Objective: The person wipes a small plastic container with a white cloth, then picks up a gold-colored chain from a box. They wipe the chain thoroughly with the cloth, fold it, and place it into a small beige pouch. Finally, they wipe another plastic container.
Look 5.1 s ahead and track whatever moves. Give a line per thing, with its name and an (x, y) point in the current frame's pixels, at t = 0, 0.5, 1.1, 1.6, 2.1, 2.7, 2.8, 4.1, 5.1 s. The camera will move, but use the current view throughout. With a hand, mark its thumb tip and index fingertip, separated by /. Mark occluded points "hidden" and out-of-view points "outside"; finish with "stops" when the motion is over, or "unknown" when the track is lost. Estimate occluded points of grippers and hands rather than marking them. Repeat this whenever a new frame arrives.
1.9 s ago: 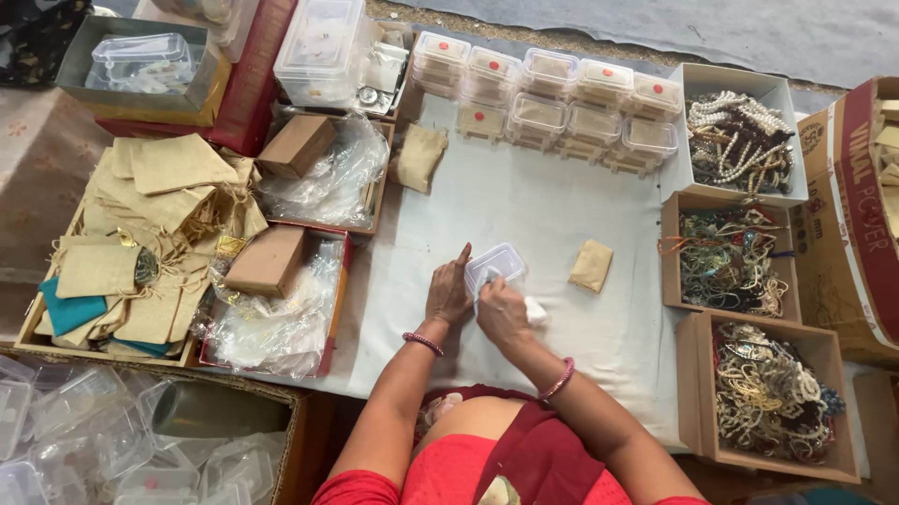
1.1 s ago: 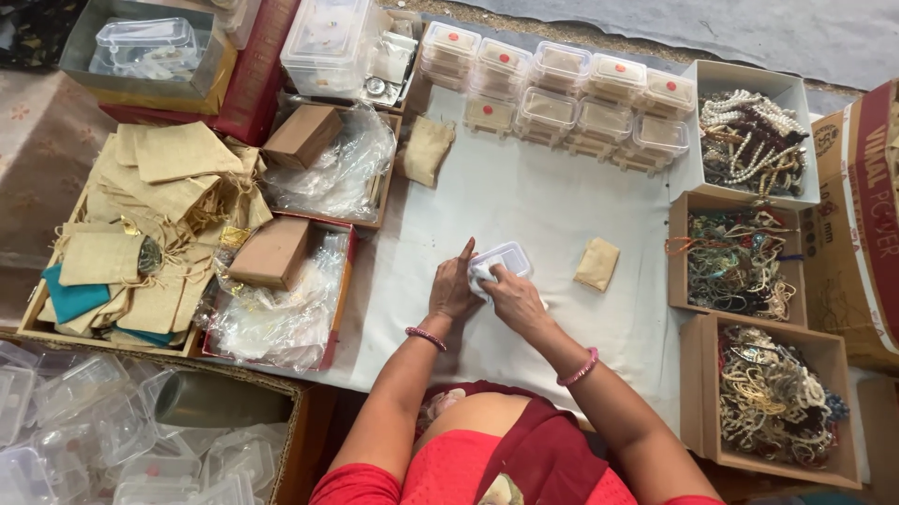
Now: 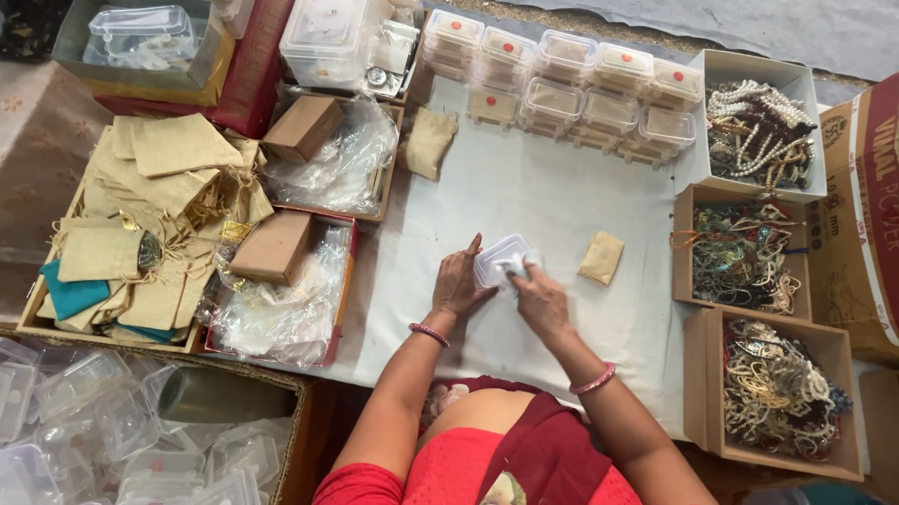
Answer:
white wiping cloth: (517, 267) (510, 258) (529, 257) (515, 218) (495, 245) (515, 228) (528, 225) (488, 252) (497, 251)
left hand: (496, 291)/(475, 233) (497, 291)/(475, 234) (492, 290)/(478, 235) (493, 290)/(473, 236) (492, 293)/(475, 234) (495, 294)/(481, 238) (497, 291)/(483, 238) (478, 290)/(470, 232) (488, 296)/(471, 250)
right hand: (525, 287)/(510, 275) (491, 261)/(496, 263) (520, 273)/(525, 271) (503, 234)/(502, 224) (494, 270)/(498, 247) (505, 260)/(512, 233) (516, 255)/(530, 229) (480, 275)/(485, 254) (501, 273)/(496, 265)

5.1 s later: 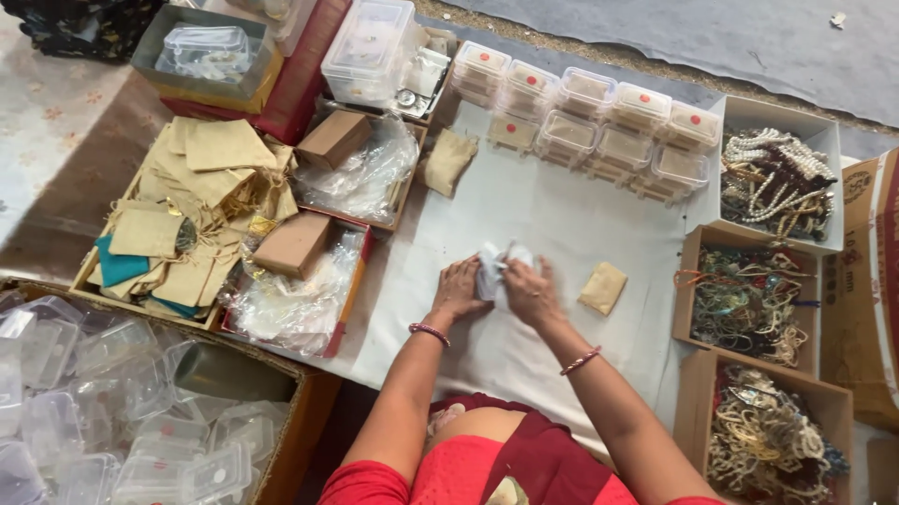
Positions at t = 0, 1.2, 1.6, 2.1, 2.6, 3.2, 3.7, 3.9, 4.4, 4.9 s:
white wiping cloth: (501, 261) (511, 257) (498, 266) (541, 267) (526, 248) (491, 264) (542, 248) (550, 277) (503, 309) (521, 266)
left hand: (492, 305)/(479, 259) (497, 306)/(482, 258) (484, 291)/(481, 253) (502, 304)/(482, 260) (502, 306)/(482, 260) (496, 293)/(482, 251) (503, 299)/(485, 257) (502, 301)/(486, 258) (487, 297)/(487, 251) (493, 264)/(511, 283)
right hand: (503, 282)/(500, 275) (507, 274)/(506, 265) (498, 298)/(489, 278) (540, 290)/(532, 277) (528, 265)/(520, 258) (498, 283)/(492, 273) (532, 269)/(531, 259) (527, 289)/(531, 284) (513, 296)/(507, 291) (506, 289)/(504, 271)

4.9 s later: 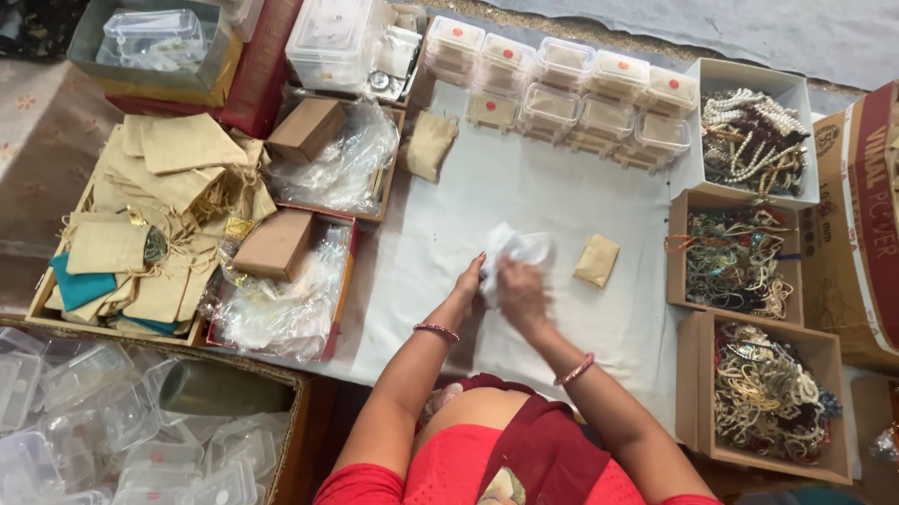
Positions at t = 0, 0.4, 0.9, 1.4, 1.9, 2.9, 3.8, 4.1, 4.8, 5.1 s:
small clear plastic container: (503, 272) (497, 268) (495, 271) (508, 264) (508, 258) (498, 262) (486, 258) (502, 254) (506, 257) (499, 260)
white wiping cloth: (514, 252) (513, 241) (513, 234) (497, 248) (491, 248) (518, 243) (505, 229) (484, 240) (484, 257) (492, 269)
left hand: (484, 253)/(502, 270) (480, 251)/(497, 276) (476, 253)/(495, 274) (475, 253)/(493, 273) (471, 254)/(490, 262) (478, 247)/(495, 271) (490, 280)/(477, 233) (464, 271)/(463, 230) (469, 276)/(466, 233) (488, 285)/(463, 234)
right hand: (501, 277)/(498, 259) (515, 248)/(513, 230) (517, 256)/(507, 229) (502, 272)/(491, 247) (491, 276)/(483, 251) (522, 255)/(523, 230) (509, 272)/(502, 249) (478, 281)/(471, 254) (492, 287)/(474, 270) (520, 285)/(504, 281)

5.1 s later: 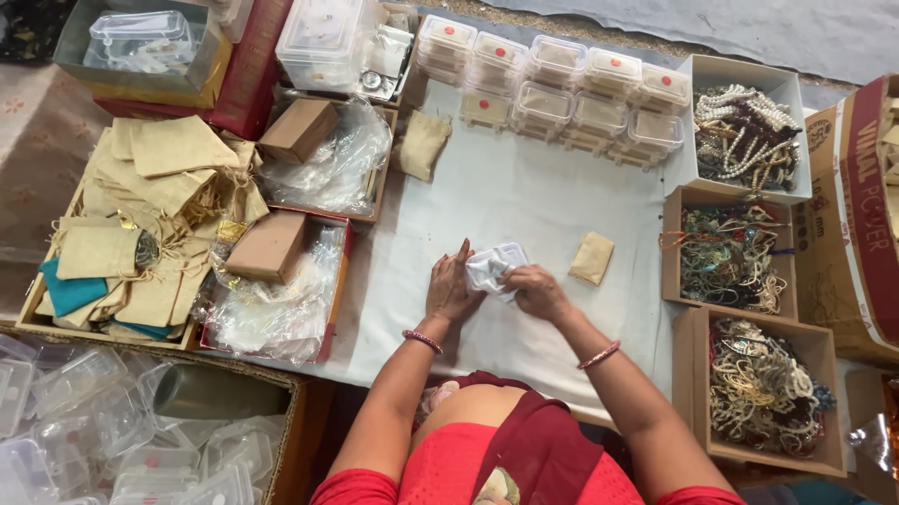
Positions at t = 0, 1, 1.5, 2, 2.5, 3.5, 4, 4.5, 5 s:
white wiping cloth: (492, 274) (562, 179) stops
small folded beige pouch: (591, 257) (591, 257) (597, 253) (586, 241) (491, 271) (499, 267) stops
left hand: (488, 290)/(463, 239) (490, 298)/(473, 258) (490, 300)/(466, 241) (490, 298)/(466, 240) (491, 301)/(470, 239) (493, 296)/(486, 268) (492, 293)/(482, 254) (491, 290)/(488, 263) (489, 290)/(487, 260)
right hand: (520, 290)/(504, 286) (493, 311)/(504, 306) (549, 249)/(564, 234) (588, 256)/(591, 240) (513, 276)/(505, 276) (510, 274)/(520, 254) (510, 291)/(517, 261) (508, 306)/(519, 269) (508, 303)/(514, 275)

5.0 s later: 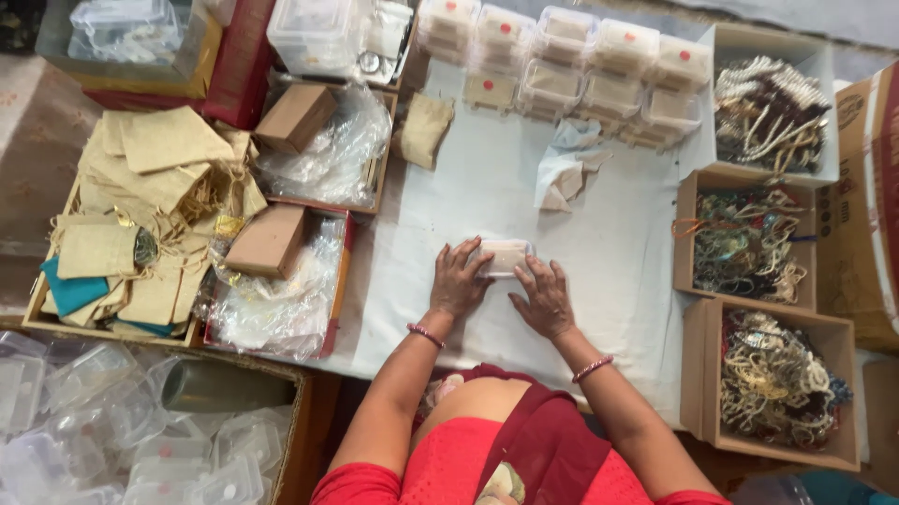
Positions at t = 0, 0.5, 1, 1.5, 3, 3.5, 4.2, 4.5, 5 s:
small clear plastic container: (504, 257) (503, 184) (513, 43) (518, 24) (507, 21) stops
small folded beige pouch: (504, 258) (504, 185) hidden hidden hidden hidden hidden hidden hidden
left hand: (493, 283)/(491, 252) (498, 276)/(479, 233) (495, 278)/(478, 241) (479, 258)/(480, 249) (494, 266)/(486, 247) (494, 265)/(486, 246) (699, 482)/(688, 463) (674, 489)/(661, 472) (680, 486)/(680, 478)
right hand: (512, 296)/(518, 267) (514, 205)/(523, 196) (521, 62)/(531, 52) (516, 43)/(527, 32) (843, 208)/(853, 219) (771, 267)/(777, 266) (798, 225)/(806, 229) (819, 232)/(824, 238) (829, 215)/(835, 219)

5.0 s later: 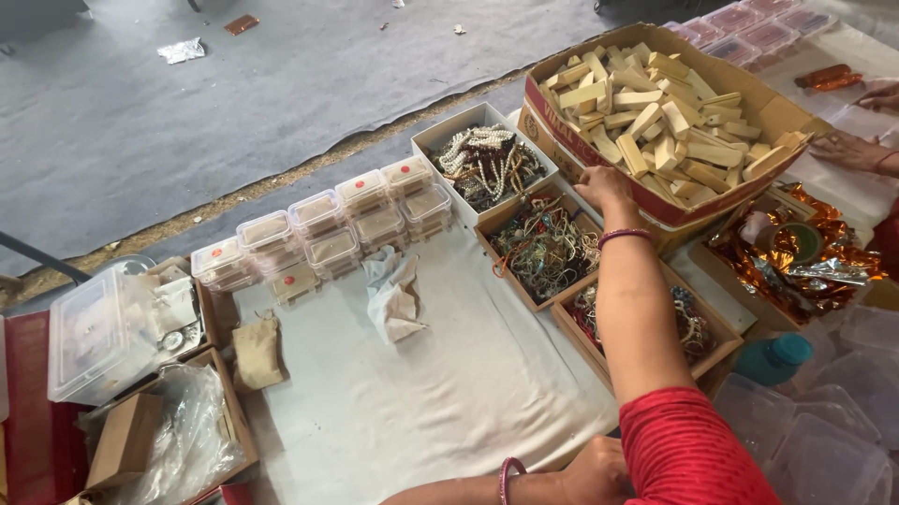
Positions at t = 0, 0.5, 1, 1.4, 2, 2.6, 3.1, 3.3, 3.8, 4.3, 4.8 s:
white wiping cloth: (393, 295) (393, 295) (393, 295) (393, 295) (393, 295) (393, 295) (377, 290) (342, 387) (439, 334) (357, 396) (411, 341)
cream beaded chain: hidden hidden hidden (571, 185) (406, 392) (403, 396) (383, 400) (365, 428) (398, 387) (395, 385) (390, 401)
left hand: (645, 495)/(641, 487) (622, 480)/(620, 474) (471, 424)/(469, 414) (442, 427)/(440, 418) (379, 434)/(368, 422) (382, 416)/(372, 406) (341, 415)/(335, 413) (343, 413)/(330, 413) (357, 427)/(349, 422) (350, 430)/(339, 427) (348, 429)/(342, 430)
right hand: (575, 190)/(582, 188) (565, 201)/(567, 200) (552, 207)/(550, 202) (583, 143)/(583, 154) (446, 351)/(444, 351) (432, 359)/(439, 314) (389, 325)/(381, 303) (378, 409)/(357, 397) (448, 356)/(435, 345) (395, 421)/(368, 405) (420, 359)/(411, 345)

